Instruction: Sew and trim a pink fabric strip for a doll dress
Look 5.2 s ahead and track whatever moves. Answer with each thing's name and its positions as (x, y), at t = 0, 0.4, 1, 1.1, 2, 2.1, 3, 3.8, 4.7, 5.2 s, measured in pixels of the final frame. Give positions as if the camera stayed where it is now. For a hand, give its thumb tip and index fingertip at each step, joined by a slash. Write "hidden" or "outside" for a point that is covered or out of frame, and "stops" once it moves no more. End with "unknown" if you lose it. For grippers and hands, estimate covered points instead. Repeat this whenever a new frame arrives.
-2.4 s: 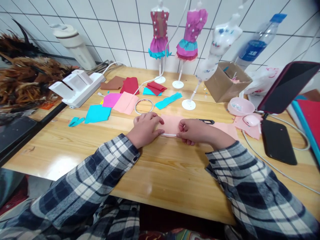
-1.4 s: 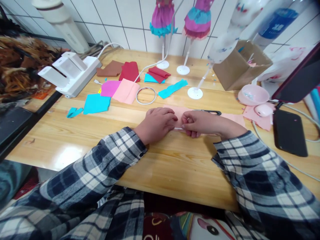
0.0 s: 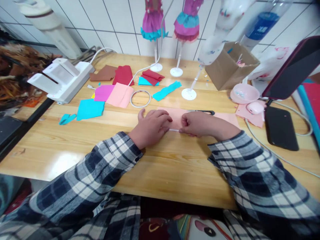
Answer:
thin white tape roll: (141, 99) (141, 99) (141, 99) (141, 99) (141, 99) (141, 99) (139, 99) (191, 112) (181, 112) (172, 108)
left hand: (168, 127)/(172, 122) (166, 125)/(170, 120) (162, 123)/(168, 119) (163, 123)/(169, 119) (175, 150)/(184, 130) (176, 150)/(184, 130) (140, 105)/(137, 106) (194, 127)/(191, 129) (180, 121)/(181, 122) (178, 123)/(177, 124)
right hand: (182, 131)/(186, 128) (185, 130)/(190, 127) (195, 128)/(205, 128) (196, 128)/(205, 129) (206, 136)/(205, 114) (205, 137)/(206, 114) (218, 123)/(222, 106) (204, 125)/(210, 112) (225, 116)/(223, 118) (224, 123)/(245, 96)

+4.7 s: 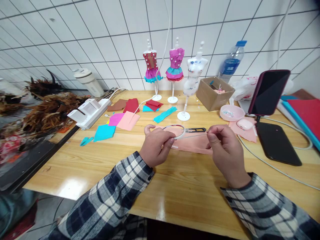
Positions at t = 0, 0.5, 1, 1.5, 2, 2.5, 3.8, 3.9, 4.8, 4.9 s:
thin white tape roll: (174, 132) (166, 129) (172, 134) (173, 137) (151, 118) (145, 123) stops
white tape strip: hidden hidden hidden hidden (189, 141) (182, 143) (179, 148) (178, 148) (178, 147) (176, 148)
left hand: (173, 139)/(174, 140) (171, 141)/(171, 142) (178, 146)/(176, 147) (179, 147)/(176, 149) (156, 125)/(156, 126) (175, 140)/(175, 140) (174, 144)/(176, 144) stops
right hand: (208, 133)/(208, 135) (207, 139)/(216, 118) (185, 149)/(186, 147) (186, 146)/(188, 147) (196, 141)/(194, 144) (182, 143)/(188, 147) (183, 148)/(185, 151) stops

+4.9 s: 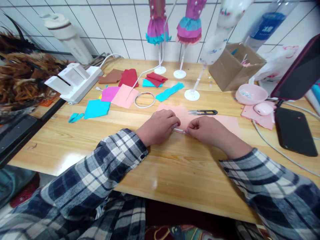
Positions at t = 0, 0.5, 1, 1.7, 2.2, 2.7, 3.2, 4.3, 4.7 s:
white tape strip: (179, 131) (185, 132) (191, 133) (191, 134) (195, 131) (199, 134) (198, 134) (204, 135) (206, 136)
left hand: (177, 125)/(179, 125) (181, 141)/(184, 135) (181, 139)/(184, 136) (181, 139)/(185, 135) (182, 141)/(190, 132) (182, 142)/(189, 133) (187, 144)/(197, 129) (196, 148)/(198, 134) (194, 147)/(196, 134)
right hand: (189, 131)/(191, 136) (188, 131)/(191, 136) (192, 131)/(201, 139) (195, 133)/(205, 140) (193, 132)/(202, 139) (201, 134)/(206, 140) (202, 135)/(208, 141) (202, 135)/(217, 143) (207, 136)/(218, 142)

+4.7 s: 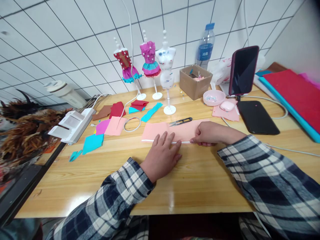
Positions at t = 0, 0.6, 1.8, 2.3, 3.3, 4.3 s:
thin white tape roll: (132, 125) (132, 125) (132, 125) (128, 120) (158, 132) (160, 137)
black thread snips: (182, 121) (179, 121) (171, 127) (170, 127) stops
left hand: (180, 155)/(180, 142) (181, 157)/(181, 143) (169, 145)/(171, 134) (128, 127)/(130, 129) (163, 142)/(163, 144) (168, 147)/(171, 144)
right hand: (189, 142)/(199, 145) (190, 120)/(183, 115) (184, 125)/(177, 124) (187, 125)/(183, 126) (166, 141)/(167, 141) (169, 145)/(168, 130)

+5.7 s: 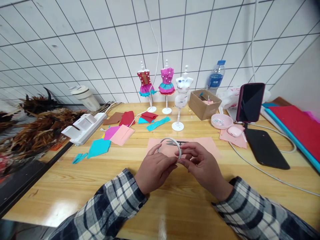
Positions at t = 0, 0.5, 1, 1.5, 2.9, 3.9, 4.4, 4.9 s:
thin white tape roll: (170, 150) (166, 153) (166, 152) (166, 149) (166, 149) (133, 130) (137, 135) (137, 135)
white tape strip: hidden hidden hidden hidden hidden (198, 145) (204, 153) (202, 159)
left hand: (175, 165)/(178, 161) (176, 164)/(176, 162) (175, 163)/(176, 159) (173, 160)/(173, 160) (168, 159)/(172, 158) (137, 135)/(136, 134) (184, 164)/(188, 160) (194, 168)/(197, 160)
right hand: (178, 160)/(180, 149) (178, 158)/(179, 156) (178, 160)/(180, 158) (182, 154)/(179, 154) (175, 160)/(175, 160) (197, 147)/(196, 149) (207, 152)/(211, 158) (206, 152)/(207, 157)

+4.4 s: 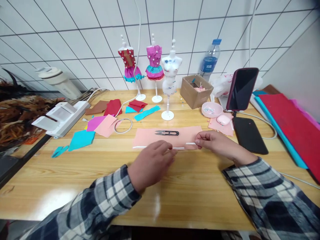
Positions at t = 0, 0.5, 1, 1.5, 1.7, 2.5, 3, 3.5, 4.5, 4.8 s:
white tape strip: (191, 143) (190, 149) (190, 143) (190, 146) (189, 148) (190, 149) (190, 150) (190, 149) (193, 154) (192, 151)
left hand: (170, 155)/(174, 150) (181, 158)/(185, 150) (181, 160)/(184, 150) (181, 162)/(185, 151) (181, 162)/(185, 152) (180, 161)/(185, 151) (181, 162)/(186, 150) (184, 165)/(188, 150) (183, 165)/(186, 152) (183, 164)/(186, 152)
right hand: (194, 141)/(198, 147) (194, 142)/(194, 146) (194, 140)/(197, 147) (195, 143)/(197, 149) (194, 145)/(197, 152) (196, 146)/(197, 151) (195, 145)/(196, 150) (195, 146)/(196, 150) (201, 151)/(206, 156) (199, 151)/(207, 155)

